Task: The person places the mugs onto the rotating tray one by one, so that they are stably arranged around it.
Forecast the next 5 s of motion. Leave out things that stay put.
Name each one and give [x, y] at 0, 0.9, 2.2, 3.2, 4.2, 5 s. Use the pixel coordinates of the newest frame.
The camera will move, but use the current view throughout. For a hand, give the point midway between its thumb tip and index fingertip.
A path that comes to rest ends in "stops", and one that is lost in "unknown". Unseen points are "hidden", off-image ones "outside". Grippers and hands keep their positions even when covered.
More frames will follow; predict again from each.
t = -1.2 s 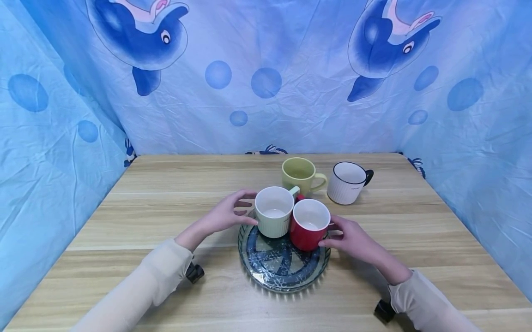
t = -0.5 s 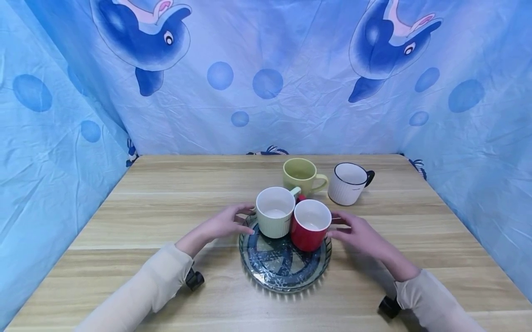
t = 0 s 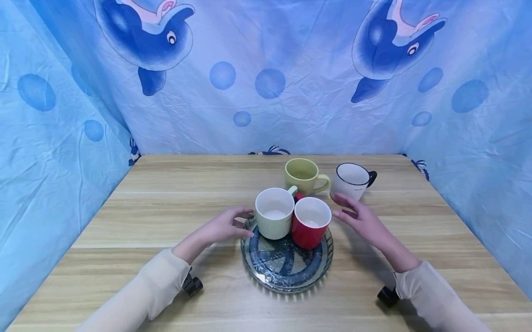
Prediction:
pale green ribbed mug: [274, 213] [267, 218] [263, 233] [265, 241] stops
red mug with white inside: [311, 222] [304, 217] [286, 210] [278, 207] stops
olive green mug: [302, 176] [302, 176] [302, 176] [303, 181] [309, 184] [323, 190]
left hand: [248, 224] [242, 221] [237, 225] [241, 226] [239, 236] [240, 236]
right hand: [331, 204] [324, 186] [322, 190] [321, 191] [328, 192] [347, 199]

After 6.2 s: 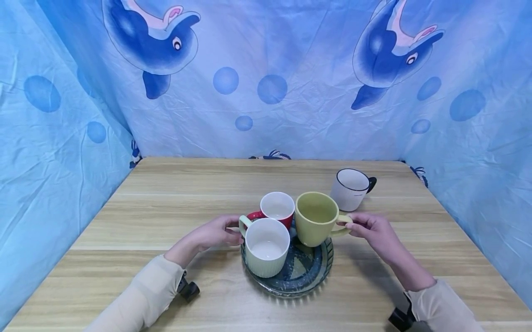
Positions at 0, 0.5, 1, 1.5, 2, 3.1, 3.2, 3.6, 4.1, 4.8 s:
olive green mug: [316, 219] [314, 222] [312, 226] [310, 230] [311, 230] [315, 226] [315, 226] [316, 223] [317, 224] [312, 220]
right hand: [341, 223] [339, 229] [337, 231] [334, 222] [322, 212] [303, 196] [302, 194] [299, 191] [300, 193] [323, 187]

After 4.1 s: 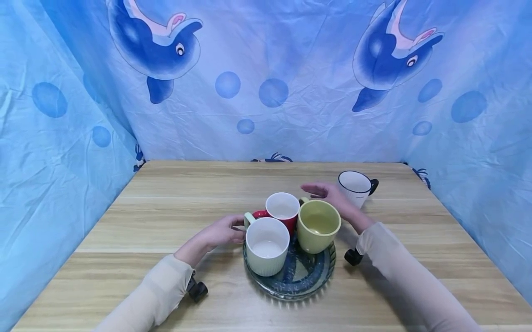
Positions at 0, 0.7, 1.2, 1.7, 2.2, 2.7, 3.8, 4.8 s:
pale green ribbed mug: [268, 246] [270, 251] [271, 252] [274, 255] [279, 259] [280, 260] [286, 261] [285, 262]
red mug with white inside: [283, 210] [277, 211] [275, 212] [271, 214] [267, 219] [266, 220] [263, 225] [263, 226]
olive green mug: [318, 226] [314, 221] [313, 220] [310, 218] [305, 214] [303, 213] [298, 209] [296, 208]
white mug with black rim and handle: [353, 188] [353, 188] [353, 188] [353, 188] [352, 193] [354, 192] [352, 201] [334, 229]
right hand: [302, 195] [325, 188] [363, 164] [374, 177] [372, 180] [373, 188] [379, 203] [361, 228]

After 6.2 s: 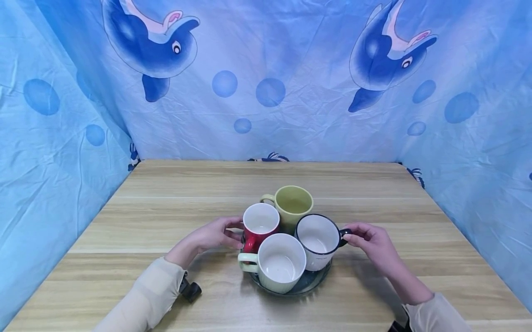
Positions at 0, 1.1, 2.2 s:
right hand: [340, 235] [330, 226] [324, 220]

